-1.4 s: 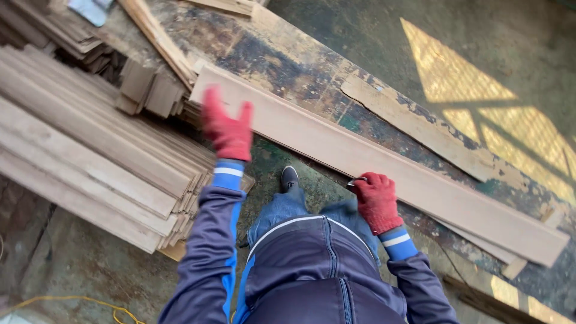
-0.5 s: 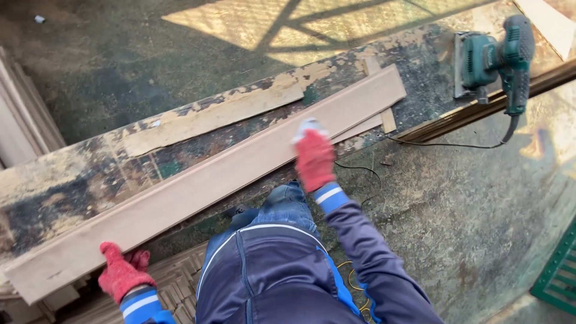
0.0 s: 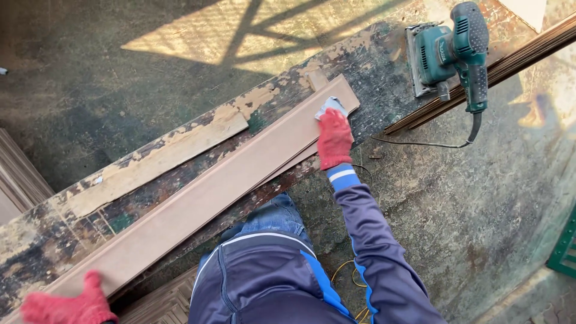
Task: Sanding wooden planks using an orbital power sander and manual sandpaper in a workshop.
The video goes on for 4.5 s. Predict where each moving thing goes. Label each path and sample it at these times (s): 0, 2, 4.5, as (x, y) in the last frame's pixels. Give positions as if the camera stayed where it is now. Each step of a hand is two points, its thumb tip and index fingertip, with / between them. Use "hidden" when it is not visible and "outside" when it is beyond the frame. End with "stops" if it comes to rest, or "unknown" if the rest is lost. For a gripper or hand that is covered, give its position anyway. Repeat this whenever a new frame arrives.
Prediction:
pale grooved wooden plank: hidden (218, 249) outside
right hand: (318, 124)/(318, 120) (274, 177)/(266, 163) outside

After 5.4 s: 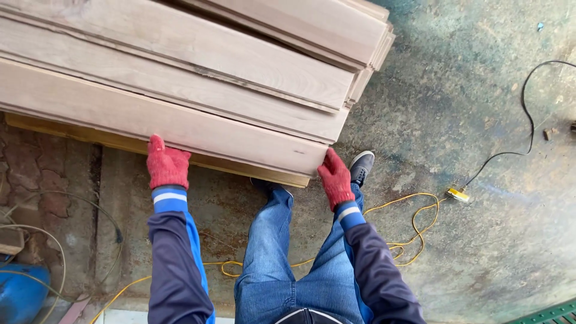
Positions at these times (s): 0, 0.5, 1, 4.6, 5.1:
pale grooved wooden plank: (153, 117) (218, 103) stops
left hand: (149, 134)/(148, 138) (234, 182)/(224, 169) (455, 154)/(440, 153) outside outside
right hand: (318, 170)/(330, 148) (364, 193)/(371, 174) (524, 271)/(522, 265) unknown

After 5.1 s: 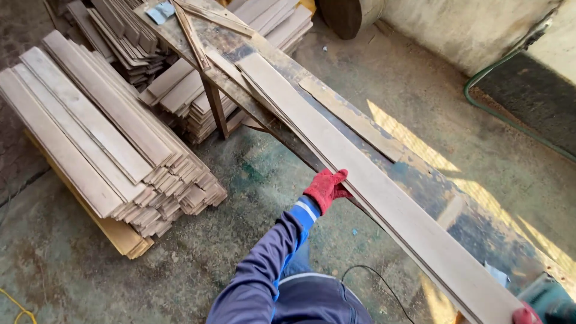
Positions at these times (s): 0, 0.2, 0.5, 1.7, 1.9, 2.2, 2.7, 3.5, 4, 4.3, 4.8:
bunch of pale wooden planks: (369, 184) (342, 163) (286, 128) (281, 133) (290, 137) (295, 129) stops
teal orbital power sander: (551, 304) (551, 304) (551, 304) outside outside (501, 293) (425, 227) (304, 103) (284, 91) (264, 71) (229, 45)
left hand: (344, 172)/(337, 176) (320, 147)/(322, 148) (297, 132)/(294, 135) (358, 171)/(351, 143) (364, 178)/(359, 151) (366, 189)/(364, 176) (338, 195)/(342, 198) (318, 90)/(323, 105) (299, 76)/(302, 91) (274, 53)/(279, 69) (235, 21)/(240, 39)

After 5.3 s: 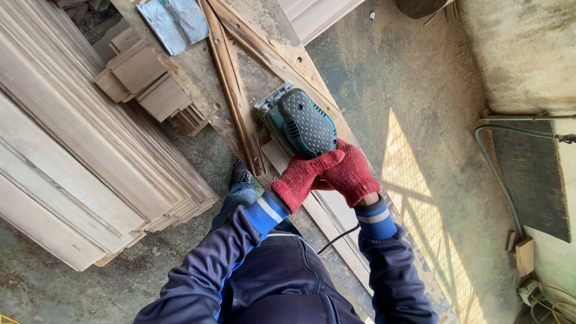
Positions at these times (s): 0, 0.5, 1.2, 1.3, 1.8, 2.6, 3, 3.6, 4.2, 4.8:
teal orbital power sander: (299, 121) (354, 183) (384, 260) (381, 258) (354, 209) (284, 109) (302, 127) (371, 225) (407, 294) (396, 265)
left hand: (342, 154)/(332, 151) (389, 220)/(377, 212) (420, 305)/(412, 304) (417, 303)/(409, 300) (395, 246)/(381, 239) (326, 136)/(314, 140) (343, 159)/(332, 164) (405, 261)/(390, 257) outside (431, 304)/(416, 302)
right hand: (321, 155)/(322, 150) (366, 212)/(367, 214) (394, 300)/(397, 289) (391, 298)/(394, 286) (366, 237)/(368, 236) (310, 141)/(312, 137) (325, 162)/(326, 157) (382, 254)/(384, 252) outside/(418, 323) (403, 298)/(408, 294)

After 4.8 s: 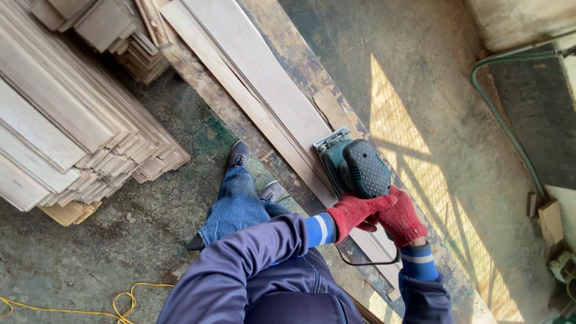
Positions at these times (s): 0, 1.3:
teal orbital power sander: (356, 167) outside
left hand: (395, 199)/(382, 206) outside
right hand: (366, 203)/(375, 204) outside

